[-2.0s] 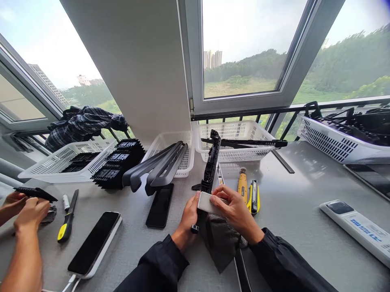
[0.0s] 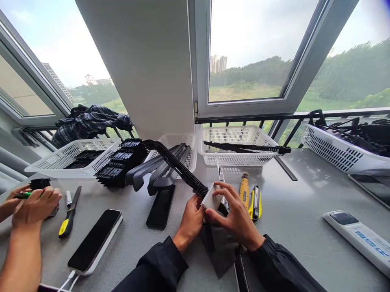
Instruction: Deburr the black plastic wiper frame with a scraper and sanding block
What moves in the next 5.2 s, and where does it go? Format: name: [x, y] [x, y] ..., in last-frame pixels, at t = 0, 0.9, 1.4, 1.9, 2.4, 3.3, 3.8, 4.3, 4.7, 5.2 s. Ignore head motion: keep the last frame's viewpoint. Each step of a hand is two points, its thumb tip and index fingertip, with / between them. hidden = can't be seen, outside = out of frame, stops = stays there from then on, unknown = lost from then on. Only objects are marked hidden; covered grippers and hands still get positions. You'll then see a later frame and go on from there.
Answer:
black plastic wiper frame: [186, 174] [182, 178] [183, 178] [181, 177] [180, 178] [200, 180] [203, 180] [204, 179] [205, 177] [202, 171]
gray-white sanding block: [212, 198] [214, 197] [215, 196] [221, 194] [213, 197] [213, 196] [212, 202] [217, 198] [218, 197] [220, 196]
left hand: [214, 201]/[213, 195] [215, 205]/[217, 204] [216, 204]/[216, 204] [217, 202]/[216, 207] [207, 195]/[210, 201] [207, 195]/[212, 211] [214, 202]/[215, 211] unknown
right hand: [209, 207]/[213, 197] [214, 207]/[211, 201] [214, 202]/[213, 188] [218, 199]/[219, 187] [211, 203]/[213, 188] [210, 202]/[212, 193] [206, 207]/[210, 195] [213, 197]/[216, 191] [213, 198]/[216, 192] [215, 196]/[216, 188]

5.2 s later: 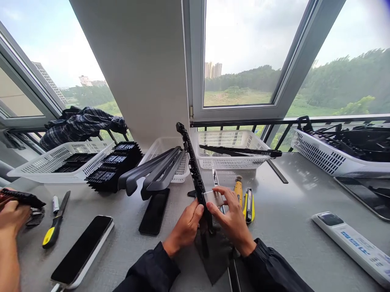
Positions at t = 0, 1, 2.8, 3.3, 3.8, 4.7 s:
gray-white sanding block: [214, 200] [214, 202] [207, 205] [211, 201] [214, 199] [224, 198]
left hand: [204, 203]/[212, 204] [199, 198]/[203, 207] [209, 212]/[210, 218] [208, 211]/[211, 217] [205, 205]/[207, 213] [204, 203]/[206, 212]
right hand: [209, 200]/[211, 192] [206, 202]/[211, 196] [203, 212]/[209, 194] [207, 207]/[213, 189] [209, 202]/[215, 187] [224, 202]/[222, 194]

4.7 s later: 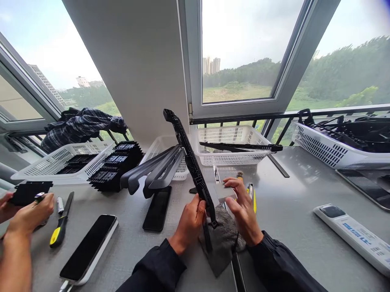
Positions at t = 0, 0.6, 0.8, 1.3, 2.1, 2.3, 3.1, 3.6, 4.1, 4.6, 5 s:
black plastic wiper frame: [194, 166] [202, 166] [203, 166] [201, 166] [192, 160] [185, 163] [188, 164] [194, 165] [203, 172] [199, 171] [199, 171]
gray-white sanding block: [225, 194] [211, 196] [210, 197] [209, 197] [209, 198] [204, 203] [211, 198] [213, 201] [213, 203] [209, 203] [208, 205]
left hand: [205, 200]/[207, 208] [211, 209]/[214, 212] [210, 208]/[212, 214] [210, 208]/[212, 213] [201, 198]/[204, 205] [197, 195]/[200, 201] [202, 196]/[201, 202] [203, 197]/[202, 195] [202, 194]/[205, 195] [197, 192]/[203, 193] [198, 193]/[205, 195]
right hand: [225, 198]/[222, 190] [208, 206]/[217, 205] [207, 205]/[217, 204] [206, 205]/[216, 205] [205, 205]/[216, 205] [199, 213]/[211, 210] [202, 204]/[212, 192] [201, 205]/[209, 197] [203, 205]/[211, 198] [202, 206]/[208, 205] [201, 208]/[206, 208]

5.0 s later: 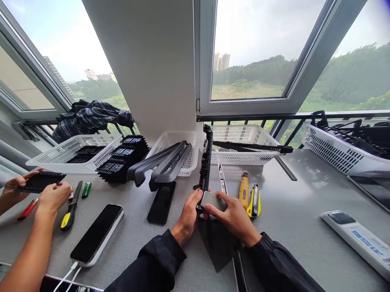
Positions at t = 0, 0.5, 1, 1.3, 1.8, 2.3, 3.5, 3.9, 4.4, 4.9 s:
black plastic wiper frame: [205, 168] [204, 168] [201, 170] [201, 170] [201, 171] [209, 171] [211, 179] [209, 176] stops
gray-white sanding block: [213, 202] [216, 198] [213, 201] [215, 201] [213, 201] [217, 203] [220, 199] [218, 201] [216, 210] [216, 210]
left hand: [204, 189]/[209, 192] [206, 190]/[205, 197] [205, 189]/[207, 201] [205, 189]/[207, 201] [204, 188]/[208, 194] [206, 190]/[208, 199] [208, 194]/[212, 200] [207, 190]/[210, 200] stops
right hand: [205, 204]/[210, 205] [208, 199]/[215, 201] [206, 202]/[214, 202] [208, 203]/[215, 202] [205, 204]/[213, 205] [212, 197]/[217, 204] [215, 193]/[223, 202] [217, 195]/[221, 203] [214, 201]/[220, 207] [212, 204]/[218, 209]

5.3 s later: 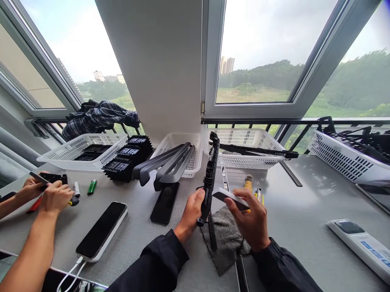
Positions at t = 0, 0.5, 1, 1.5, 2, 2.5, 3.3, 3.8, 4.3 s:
black plastic wiper frame: [210, 176] [208, 174] [208, 174] [205, 173] [211, 174] [217, 177] [223, 179] [217, 175] [209, 175]
gray-white sanding block: [230, 200] [213, 204] [214, 205] [213, 201] [213, 201] [216, 195] [215, 197] [208, 198] [212, 207]
left hand: [206, 189]/[207, 200] [204, 186]/[203, 197] [203, 187]/[203, 196] [202, 187]/[206, 194] [207, 190]/[210, 199] [209, 192]/[212, 201] [216, 199]/[216, 212] [212, 196]/[216, 201] [203, 186]/[212, 189]
right hand: [225, 198]/[228, 201] [220, 216]/[212, 214] [221, 214]/[213, 211] [218, 213]/[212, 207] [218, 211]/[213, 206] [220, 204]/[214, 200] [215, 204]/[208, 201] [211, 209]/[203, 191] [220, 217]/[207, 204]

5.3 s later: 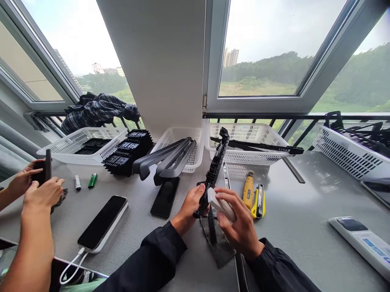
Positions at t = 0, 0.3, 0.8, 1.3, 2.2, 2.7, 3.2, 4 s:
black plastic wiper frame: [213, 172] [213, 171] [213, 171] [213, 174] [214, 180] [217, 185] [219, 184] [220, 184]
gray-white sanding block: [219, 204] [212, 207] [217, 204] [221, 200] [226, 198] [223, 203] [223, 204] [230, 200]
right hand: [220, 211]/[214, 200] [216, 201]/[210, 207] [217, 199]/[214, 205] [221, 193]/[221, 196] [226, 189]/[229, 186] [225, 193]/[227, 187] [225, 193]/[226, 186] [231, 191]/[231, 186]

